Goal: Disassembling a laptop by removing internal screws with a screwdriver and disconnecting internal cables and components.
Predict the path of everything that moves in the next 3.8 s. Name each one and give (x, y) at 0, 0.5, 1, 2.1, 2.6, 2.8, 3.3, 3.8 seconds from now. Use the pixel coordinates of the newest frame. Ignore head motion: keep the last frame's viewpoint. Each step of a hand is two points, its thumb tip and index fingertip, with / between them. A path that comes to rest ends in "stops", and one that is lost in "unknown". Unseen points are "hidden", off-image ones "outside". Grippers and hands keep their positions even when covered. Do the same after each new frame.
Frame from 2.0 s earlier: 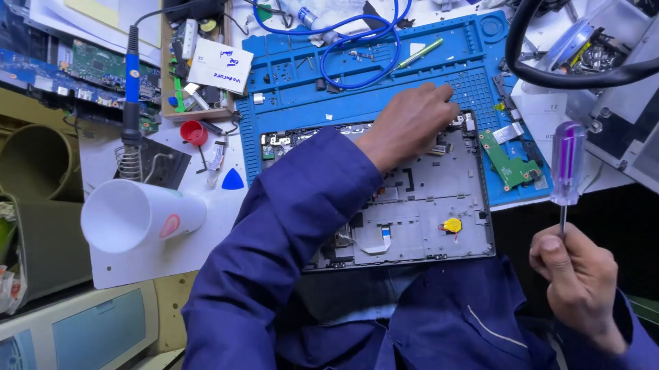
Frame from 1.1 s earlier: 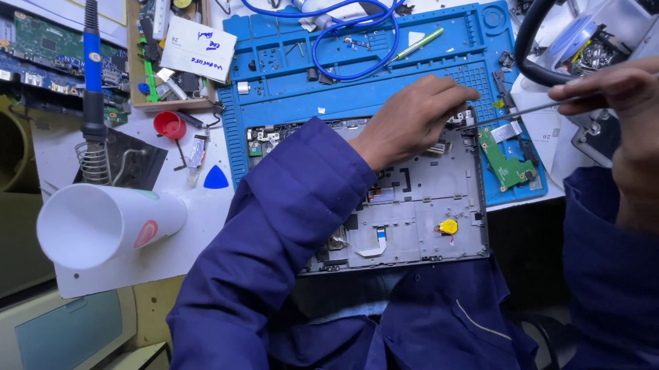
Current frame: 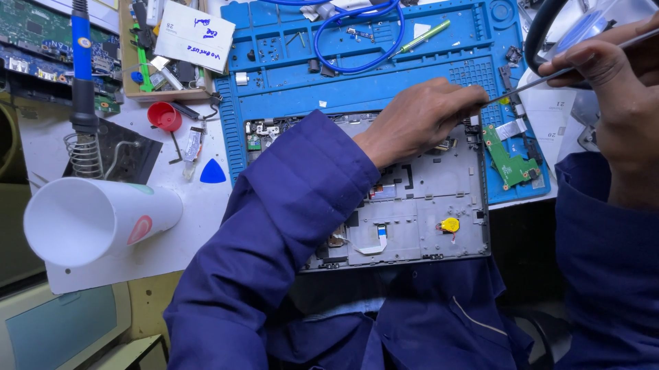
screwdriver with clear purple handle: (571, 69) (575, 64) (579, 59) hidden hidden hidden outside outside
left hand: (473, 111)/(477, 108) (464, 108)/(480, 108) (474, 108)/(532, 73) (502, 106)/(522, 94) (521, 110)/(514, 102) (500, 105)/(528, 86) (492, 105)/(525, 85) (501, 107)/(521, 90)

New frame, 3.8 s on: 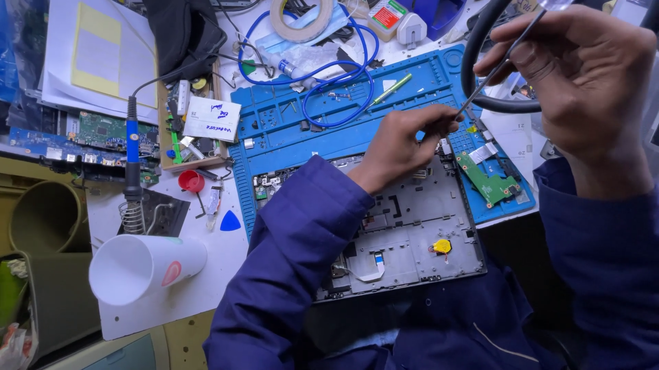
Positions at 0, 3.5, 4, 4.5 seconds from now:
screwdriver with clear purple handle: (523, 36) hidden hidden (329, 109)
left hand: (452, 133)/(463, 117) (278, 246)/(271, 233) (248, 190)/(259, 176) (267, 193)/(267, 178)

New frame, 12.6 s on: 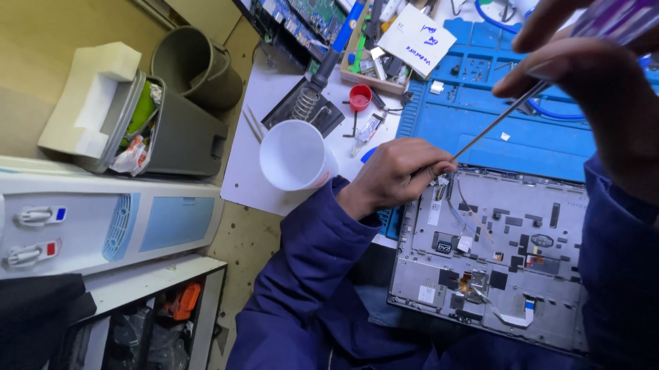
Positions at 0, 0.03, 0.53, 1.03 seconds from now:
screwdriver with clear purple handle: (532, 91) (532, 93) (519, 100) (507, 108)
left hand: (449, 166)/(455, 165) (450, 169)/(455, 165) (441, 167)/(447, 170) (456, 164)/(486, 138)
right hand: (652, 106)/(534, 72) (652, 106)/(534, 72) (551, 104)/(524, 88) (535, 72)/outside

